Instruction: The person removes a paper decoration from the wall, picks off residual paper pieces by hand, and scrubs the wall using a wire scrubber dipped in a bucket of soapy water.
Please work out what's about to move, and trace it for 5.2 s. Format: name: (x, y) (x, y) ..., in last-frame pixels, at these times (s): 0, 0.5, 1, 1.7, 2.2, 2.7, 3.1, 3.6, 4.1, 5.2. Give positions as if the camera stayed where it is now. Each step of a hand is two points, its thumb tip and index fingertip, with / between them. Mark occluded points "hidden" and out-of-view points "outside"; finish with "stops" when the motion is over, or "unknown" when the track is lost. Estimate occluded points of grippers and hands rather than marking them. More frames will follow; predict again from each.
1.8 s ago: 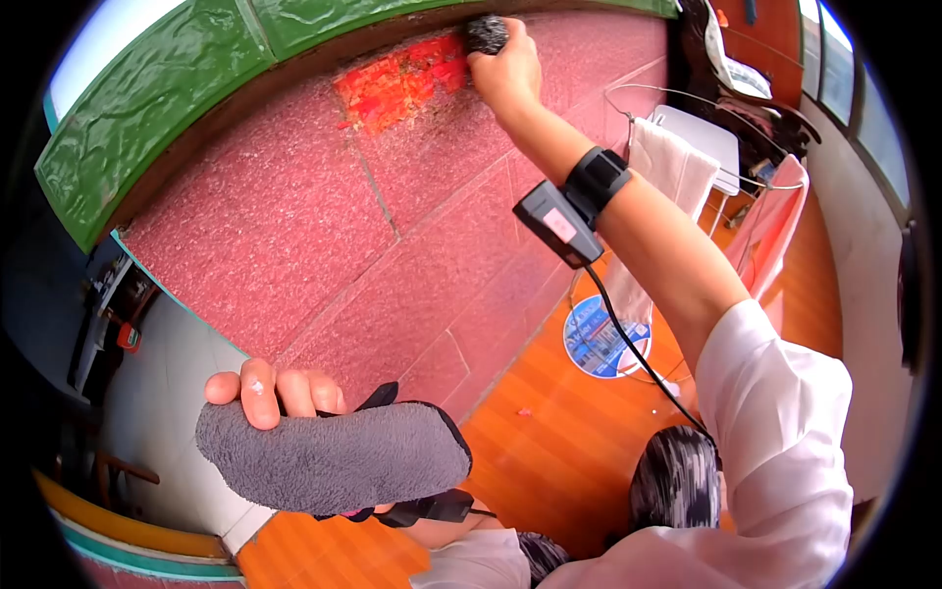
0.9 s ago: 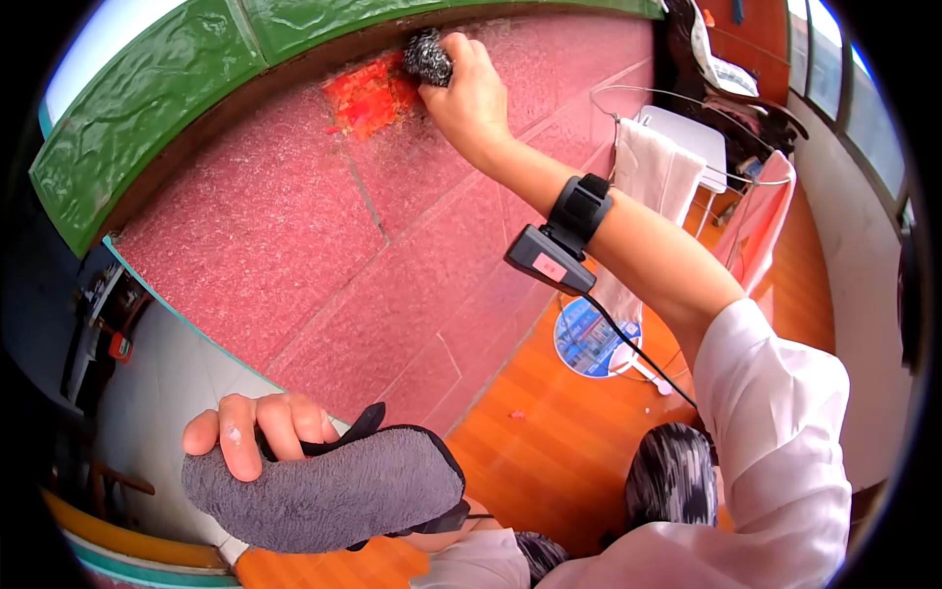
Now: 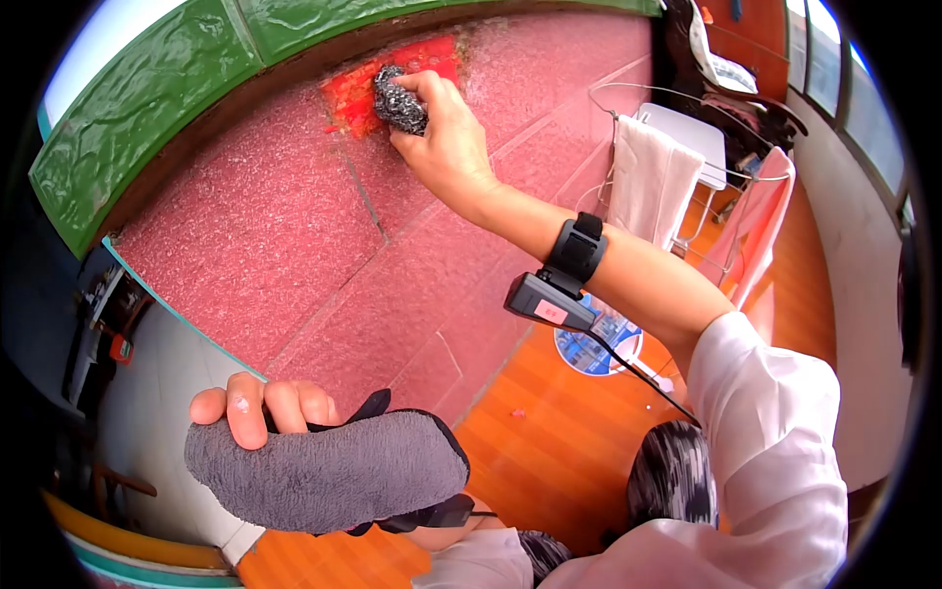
steel wire scrubber: (399, 102) (411, 112) (376, 156) (348, 97) (346, 86) (372, 87) (421, 156) (439, 210) (440, 225) (505, 158)
gray plush cleaning pad: (328, 471) (308, 482) (305, 488) (306, 485) (310, 477) (320, 468) (335, 449) (343, 444) (344, 436) (365, 419)
left hand: (239, 455)/(201, 399) (228, 478)/(177, 404) (214, 481)/(170, 408) (201, 459)/(171, 419) (220, 474)/(179, 395) (237, 488)/(185, 393) (256, 462)/(209, 359) (247, 440)/(212, 349) (239, 419)/(218, 355) (250, 394)/(236, 333)
right hand: (405, 126)/(414, 77) (421, 120)/(415, 74) (396, 156)/(382, 110) (383, 115)/(350, 89) (380, 100)/(349, 82) (409, 100)/(377, 82) (443, 139)/(418, 126) (456, 191)/(437, 179) (458, 204)/(442, 191) (494, 156)/(486, 153)

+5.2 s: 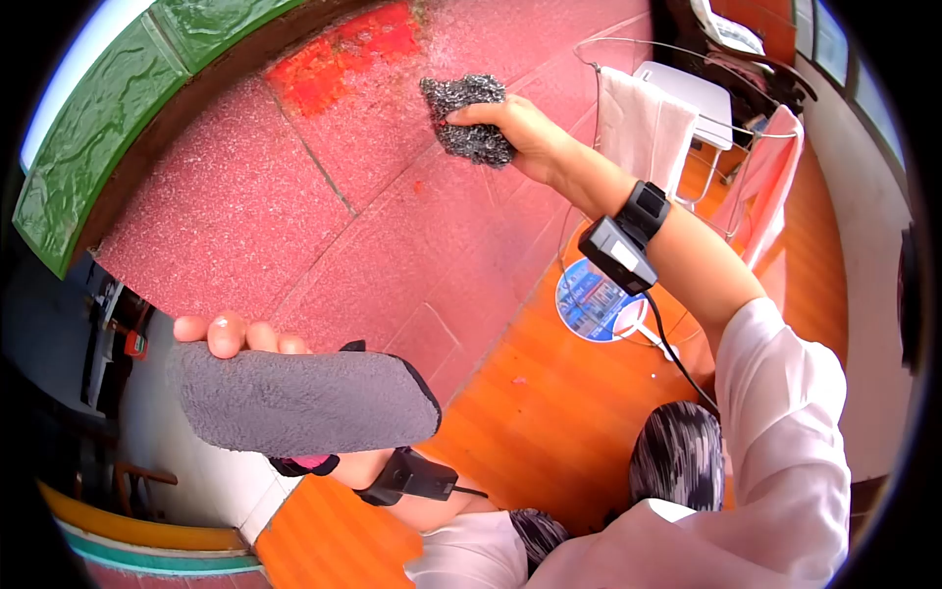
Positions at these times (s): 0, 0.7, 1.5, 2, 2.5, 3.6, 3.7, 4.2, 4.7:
steel wire scrubber: (469, 119) (773, 357) (751, 370) (764, 367) (664, 313) (342, 39) (353, 37) (403, 13) (377, 101)
gray plush cleaning pad: (309, 401) (336, 336) (361, 301) (350, 315) (332, 329) (266, 413) (265, 410) (272, 401) (282, 387)
left hand: (206, 381)/(185, 328) (271, 289)/(283, 252) (281, 289)/(296, 251) (277, 304)/(293, 264) (233, 334)/(225, 258) (184, 421)/(159, 353) (184, 419)/(161, 349) (187, 411)/(168, 339) (207, 402)/(180, 330)
right hand: (456, 118)/(450, 115) (770, 357)/(763, 348) (757, 371)/(765, 356) (763, 366)/(759, 363) (680, 322)/(671, 301) (385, 38)/(362, 17) (389, 34)/(375, 9) (431, 24)/outside (405, 124)/(390, 89)

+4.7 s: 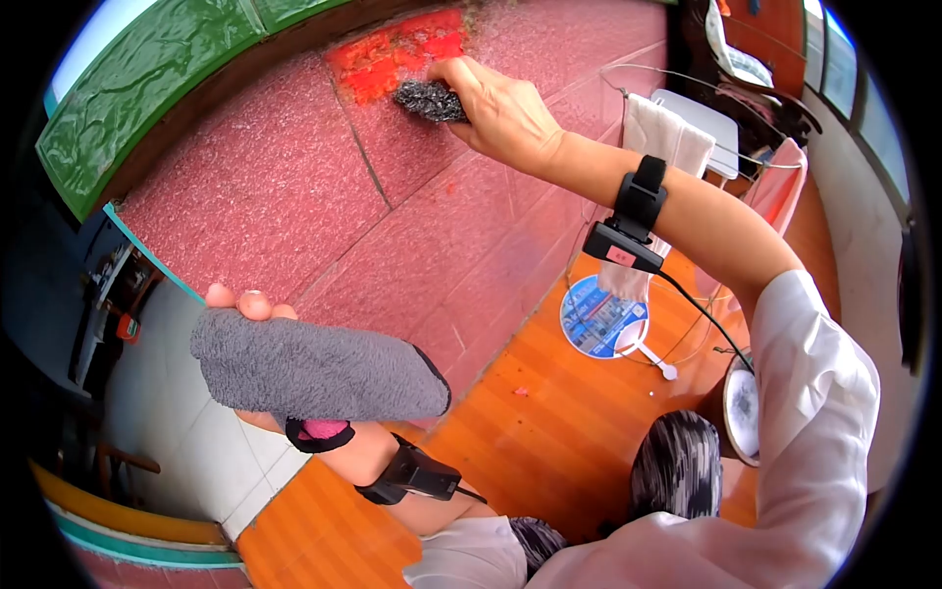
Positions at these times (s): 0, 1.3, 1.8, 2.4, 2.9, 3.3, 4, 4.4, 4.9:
steel wire scrubber: (430, 100) (453, 14) (377, 117) (340, 102) (483, 67) (473, 328) (389, 224) (475, 353) (417, 216)
gray plush cleaning pad: (319, 367) (332, 356) (310, 372) (303, 380) (308, 381) (315, 369) (321, 372) (307, 381) (311, 379)
left hand: (232, 378)/(213, 295) (240, 358)/(226, 275) (223, 384)/(205, 306) (191, 379)/(182, 312) (187, 360)/(185, 306) (178, 315)/(199, 288) (177, 322)/(210, 289) (184, 312)/(218, 322) (176, 314)/(208, 309)
right hand: (453, 125)/(445, 90) (471, 12)/(461, 3) (372, 111)/(405, 98) (383, 86)/(334, 81) (506, 86)/(478, 62) (484, 328)/(468, 326) (424, 236)/(396, 229) (486, 346)/(469, 350) (449, 221)/(429, 222)

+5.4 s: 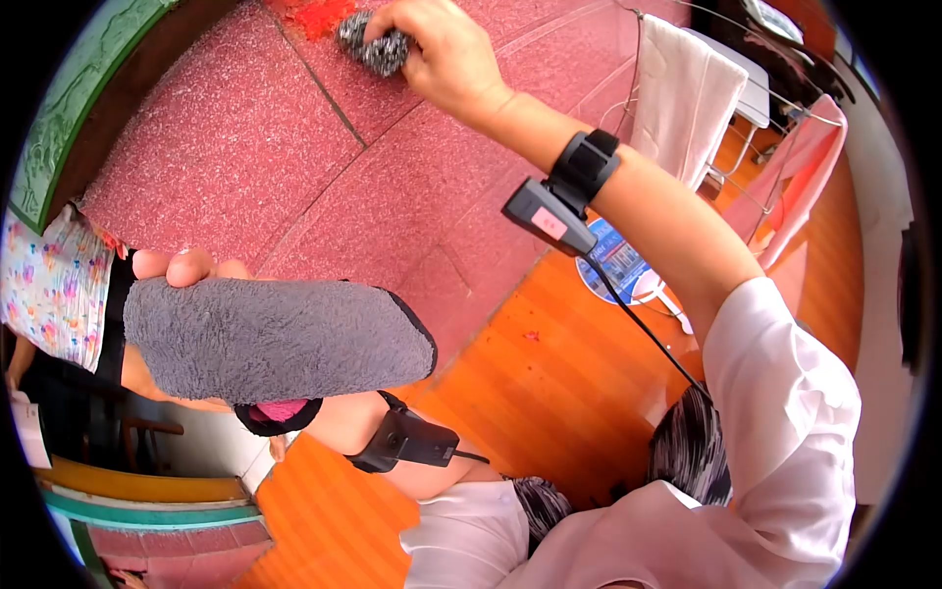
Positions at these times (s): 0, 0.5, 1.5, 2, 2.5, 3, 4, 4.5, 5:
steel wire scrubber: (374, 43) (413, 31) (435, 10) outside outside outside outside outside outside
gray plush cleaning pad: (278, 339) (285, 326) (318, 354) (264, 357) (270, 357) (272, 342) (257, 348) stops
left hand: (154, 368)/(140, 274) (148, 259)/(172, 264) (283, 424)/(314, 397) (166, 372)/(140, 285) (163, 345)/(141, 296) (169, 345)/(147, 275) (163, 348)/(140, 294) stops
right hand: (419, 54)/(383, 44) (449, 42)/(421, 26) (442, 165)/(425, 145) (454, 31)/outside outside outside outside outside outside

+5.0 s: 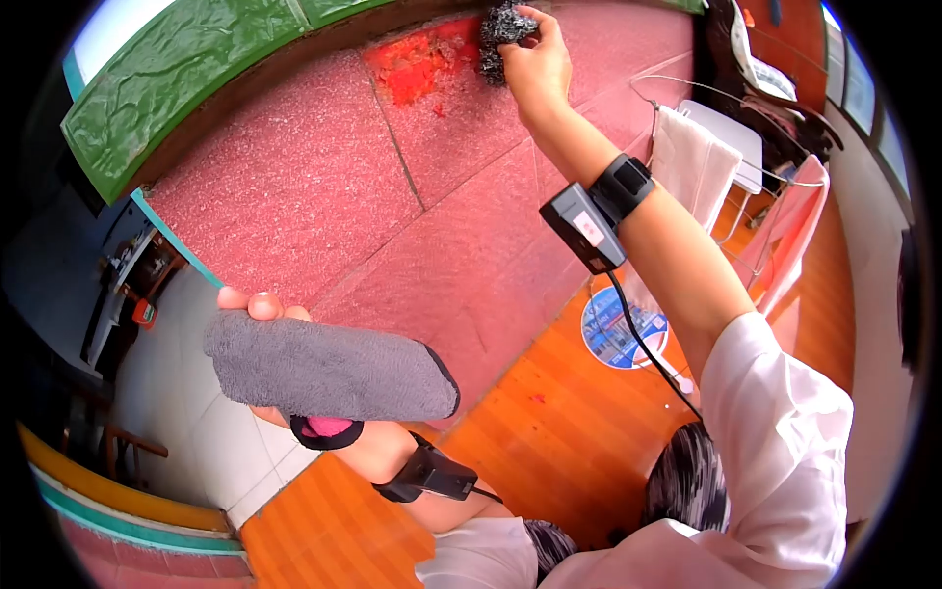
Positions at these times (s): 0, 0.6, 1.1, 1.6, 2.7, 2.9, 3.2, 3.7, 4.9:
steel wire scrubber: (503, 40) (430, 67) (453, 49) (407, 84) (421, 88) (424, 65) (430, 225) (506, 386) (510, 336)
gray plush cleaning pad: (330, 370) (330, 368) (327, 371) (327, 373) (327, 371) (326, 369) (324, 365) (351, 397) (317, 353)
left hand: (228, 359)/(221, 299) (229, 361)/(228, 295) (219, 360)/(214, 295) (223, 363)/(210, 296) (223, 360)/(214, 295) (221, 359)/(213, 291) (224, 368)/(209, 297) (312, 475)/(328, 434) (219, 350)/(216, 289)
right hand: (490, 48)/(504, 12) (445, 74)/(447, 34) (455, 64)/(459, 29) (433, 83)/(421, 48) (439, 90)/(424, 57) (447, 63)/(436, 28) (456, 223)/(429, 209) (513, 385)/(493, 379) (518, 335)/(502, 319)

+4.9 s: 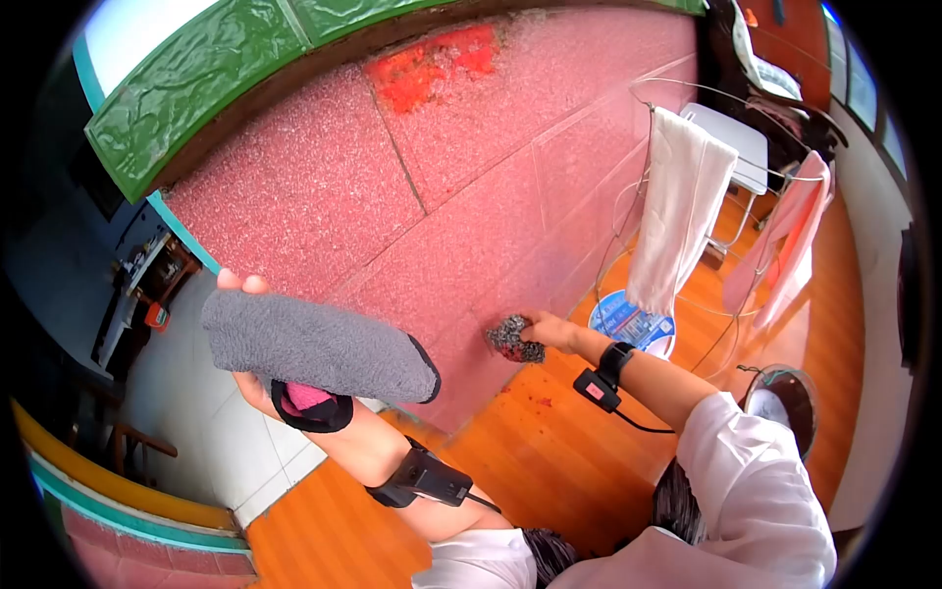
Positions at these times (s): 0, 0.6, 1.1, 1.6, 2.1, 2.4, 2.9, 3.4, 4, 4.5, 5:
steel wire scrubber: (514, 339) (508, 45) (502, 27) (481, 32) (491, 34) (461, 48) (487, 33) (470, 33) (398, 100) (420, 68) (420, 71)
gray plush cleaning pad: (318, 346) (317, 347) (322, 342) (339, 330) (339, 327) (337, 329) (333, 333) (315, 347) (323, 339) (319, 342) (317, 345)
left hand: (225, 340)/(225, 284) (222, 337)/(218, 290) (231, 329)/(226, 286) (246, 317)/(244, 270) (248, 314)/(246, 270) (251, 313)/(247, 271) (233, 318)/(233, 276) (220, 343)/(217, 291) (227, 329)/(224, 283) (224, 330)/(221, 281) (221, 335)/(218, 284)
right hand: (522, 337)/(507, 322) (517, 48)/(529, 27) (523, 35)/(532, 11) (487, 47)/(506, 25) (490, 45)/(500, 20) (461, 62)/(475, 30) (486, 52)/(493, 30) (463, 55)/(478, 36) (420, 103)/(409, 67) (427, 95)/(415, 62) (438, 86)/(425, 52)

